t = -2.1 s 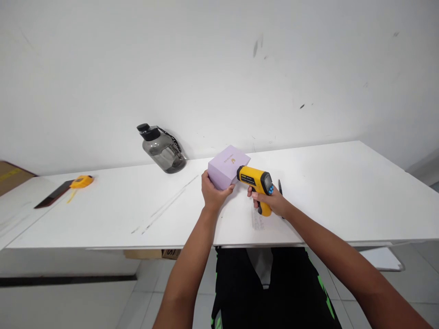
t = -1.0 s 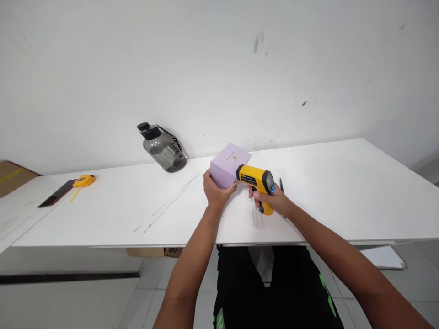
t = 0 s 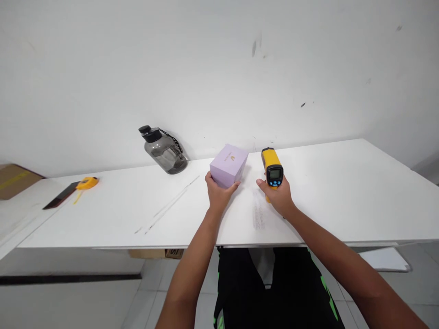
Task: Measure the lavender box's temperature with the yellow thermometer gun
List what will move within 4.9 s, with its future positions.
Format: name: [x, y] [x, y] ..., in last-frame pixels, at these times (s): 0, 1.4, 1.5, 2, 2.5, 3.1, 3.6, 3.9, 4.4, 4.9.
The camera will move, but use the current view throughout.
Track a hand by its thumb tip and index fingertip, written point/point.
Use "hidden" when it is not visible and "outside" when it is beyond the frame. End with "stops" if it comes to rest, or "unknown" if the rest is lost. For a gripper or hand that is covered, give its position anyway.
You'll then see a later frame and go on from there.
lavender box: [229, 164] [236, 164] [237, 165] [235, 167] [234, 170] [225, 178] [226, 178] [225, 177] [226, 175] [230, 170]
yellow thermometer gun: [272, 169] [244, 188] [245, 190] [253, 185] [268, 174] [258, 183] [262, 184] [259, 183] [259, 182] [261, 178]
left hand: [238, 183]/[213, 171] [237, 188]/[230, 169] [239, 189]/[231, 169] [236, 184]/[231, 170] [233, 183]/[227, 174] [215, 187]/[217, 184] [216, 186]/[216, 182] [220, 185]/[218, 181] [224, 184]/[222, 179] [231, 183]/[228, 179]
right hand: [258, 179]/[266, 176] [242, 201]/[248, 175] [241, 202]/[246, 177] [248, 195]/[256, 171] [260, 176]/[272, 160] [252, 183]/[255, 173] [253, 179]/[259, 172] [251, 183]/[258, 169] [252, 189]/[258, 168] [253, 187]/[262, 167]

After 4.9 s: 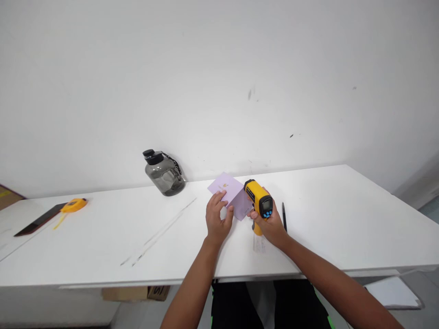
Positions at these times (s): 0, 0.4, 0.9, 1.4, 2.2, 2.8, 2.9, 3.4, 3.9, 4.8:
yellow thermometer gun: [259, 201] [258, 201] [253, 208] [253, 207] [265, 199] [252, 206] [253, 206] stops
left hand: [230, 207]/[228, 202] [232, 208]/[230, 200] [234, 207]/[233, 194] [236, 207]/[233, 194] [230, 205]/[224, 192] [233, 201]/[203, 192] [238, 203]/[202, 193] [230, 200]/[212, 190] [235, 204]/[209, 189] [236, 204]/[210, 188]
right hand: [252, 211]/[260, 190] [250, 212]/[257, 193] [248, 218]/[250, 200] [249, 216]/[250, 201] [258, 203]/[260, 198] [246, 209]/[247, 204] [247, 207]/[248, 204] [249, 207]/[250, 203] stops

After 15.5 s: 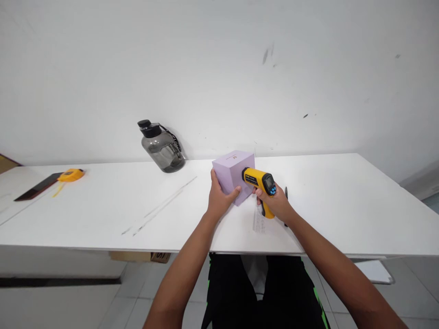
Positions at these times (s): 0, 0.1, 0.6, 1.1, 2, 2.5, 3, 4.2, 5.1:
right hand: [253, 192]/[257, 185] [253, 192]/[257, 185] [253, 192]/[256, 185] [253, 192]/[256, 185] [254, 190]/[256, 185] [254, 190]/[256, 185] [255, 191]/[257, 185] [257, 188]/[256, 187] [263, 180]/[255, 185]

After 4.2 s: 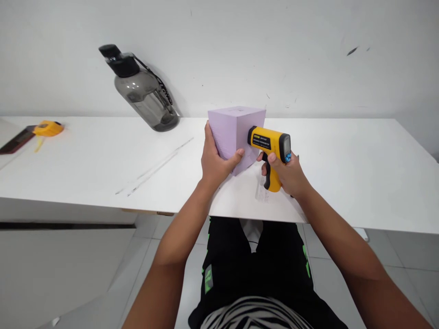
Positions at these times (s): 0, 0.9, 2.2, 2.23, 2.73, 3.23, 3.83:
right hand: [267, 153]/[263, 152] [276, 144]/[262, 150] [262, 158]/[264, 151] [262, 158]/[264, 150] [258, 161]/[262, 150] stops

